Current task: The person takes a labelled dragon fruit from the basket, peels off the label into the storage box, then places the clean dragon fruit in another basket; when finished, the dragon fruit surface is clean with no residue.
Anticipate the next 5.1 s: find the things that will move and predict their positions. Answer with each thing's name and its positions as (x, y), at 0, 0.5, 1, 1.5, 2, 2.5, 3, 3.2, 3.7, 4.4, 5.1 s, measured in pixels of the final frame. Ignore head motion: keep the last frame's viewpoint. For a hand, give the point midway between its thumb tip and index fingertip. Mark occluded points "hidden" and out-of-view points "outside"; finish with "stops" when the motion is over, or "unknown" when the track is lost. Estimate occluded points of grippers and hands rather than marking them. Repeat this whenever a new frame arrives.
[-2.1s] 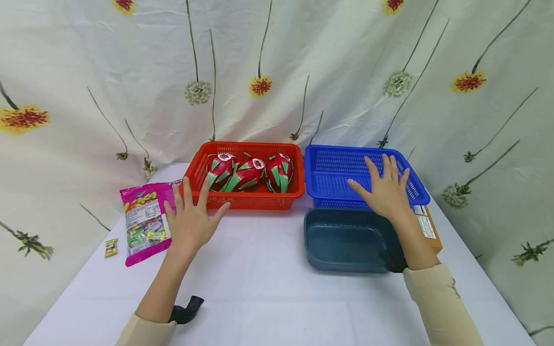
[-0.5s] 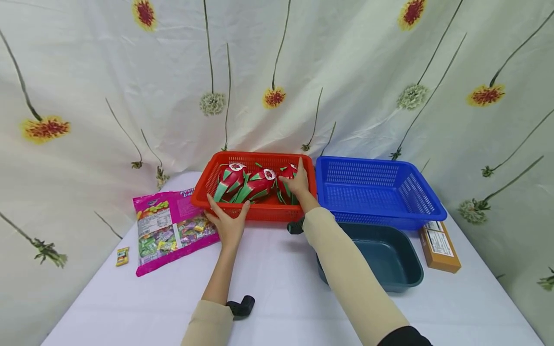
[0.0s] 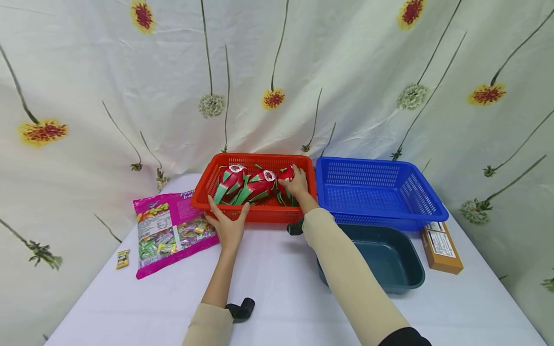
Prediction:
red and green dragon fruit: (287, 184) (287, 184) (287, 183) (287, 183) (286, 184) (287, 183) (288, 180) (290, 173) (298, 166) (285, 291) (280, 291)
white fruit label sticker: hidden hidden hidden hidden hidden hidden hidden hidden (298, 142) (270, 264) (269, 266)
right hand: (276, 172) (274, 172) (273, 173) (274, 174) (273, 174) (273, 175) (274, 170) (277, 162) (285, 158) (266, 282) (260, 282)

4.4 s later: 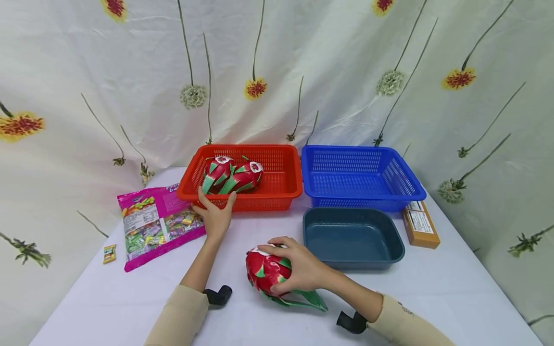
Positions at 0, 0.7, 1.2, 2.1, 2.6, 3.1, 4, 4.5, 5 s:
red and green dragon fruit: (270, 273) (266, 274) (264, 258) (266, 263) (263, 264) (260, 265) (259, 259) stops
white fruit label sticker: (256, 250) (256, 252) (264, 234) (281, 247) (279, 258) (276, 259) (274, 253) stops
left hand: (206, 189) (206, 190) (205, 189) (211, 218) (252, 265) (255, 263) (253, 258) stops
right hand: (253, 267) (247, 267) (246, 246) (266, 251) (266, 263) (263, 264) (275, 241) (278, 244) (280, 244)

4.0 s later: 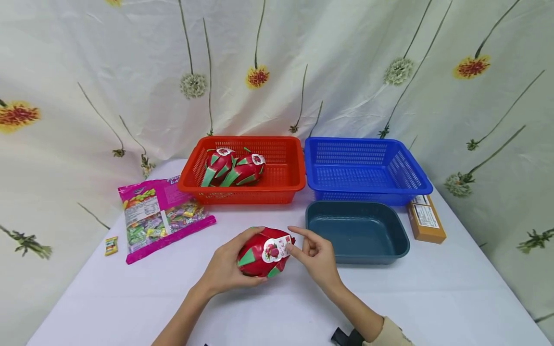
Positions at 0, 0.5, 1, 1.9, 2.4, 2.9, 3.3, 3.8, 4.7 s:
white fruit label sticker: (276, 249) (278, 252) (280, 249) (339, 226) (337, 238) stops
right hand: (277, 237) (280, 239) (283, 239) (334, 214) (325, 226) (324, 230) (324, 236) (324, 237) (339, 203)

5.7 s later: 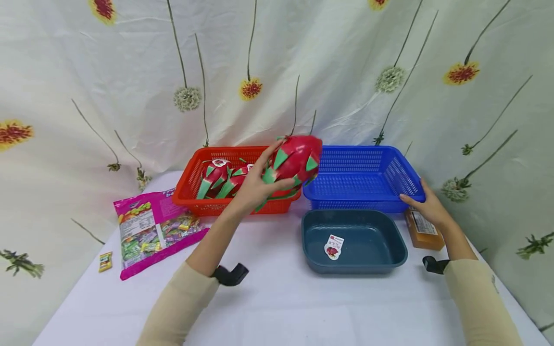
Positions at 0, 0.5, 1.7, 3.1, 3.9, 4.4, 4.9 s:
red and green dragon fruit: (295, 161) (344, 150) (345, 186) (379, 184) stops
left hand: (274, 165) (332, 146) (337, 180) (314, 167) (174, 190) stops
right hand: (400, 185) (401, 186) (400, 187) (400, 187) (383, 173) (253, 143) (241, 162)

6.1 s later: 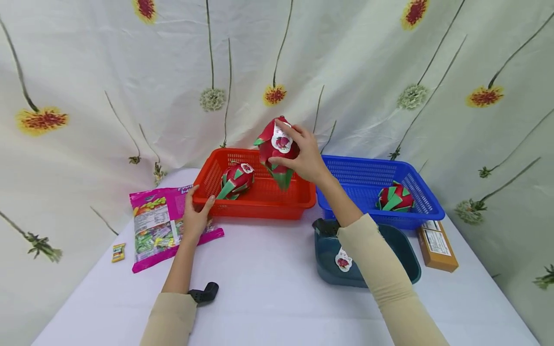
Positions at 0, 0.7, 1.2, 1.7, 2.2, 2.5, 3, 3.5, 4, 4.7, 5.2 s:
red and green dragon fruit: (277, 146) (265, 240) (268, 250) (268, 254) (270, 257) (271, 257) (256, 256) stops
white fruit label sticker: (281, 138) (273, 224) (285, 237) (284, 240) (284, 244) (285, 247) (271, 253) (272, 255) stops
left hand: (195, 190) (196, 190) (194, 189) (193, 198) (258, 254) (262, 252) (246, 251) (253, 253) stops
right hand: (262, 144) (255, 221) (268, 230) (270, 237) (272, 241) (273, 243) (269, 252) (270, 253) (271, 251) stops

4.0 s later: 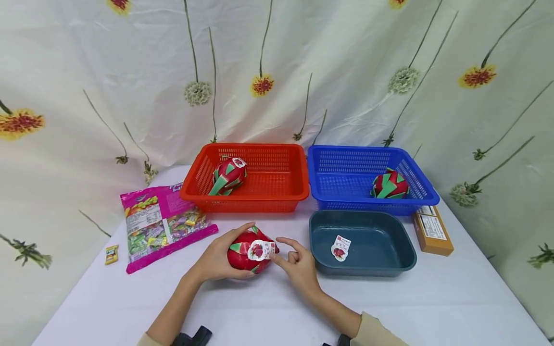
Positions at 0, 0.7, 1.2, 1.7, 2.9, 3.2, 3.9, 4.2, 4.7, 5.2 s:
white fruit label sticker: (261, 250) (260, 251) (262, 253) (263, 252) (353, 241) stops
right hand: (262, 246) (263, 242) (264, 243) (265, 248) (348, 229) (349, 229) (341, 237) (340, 242) stops

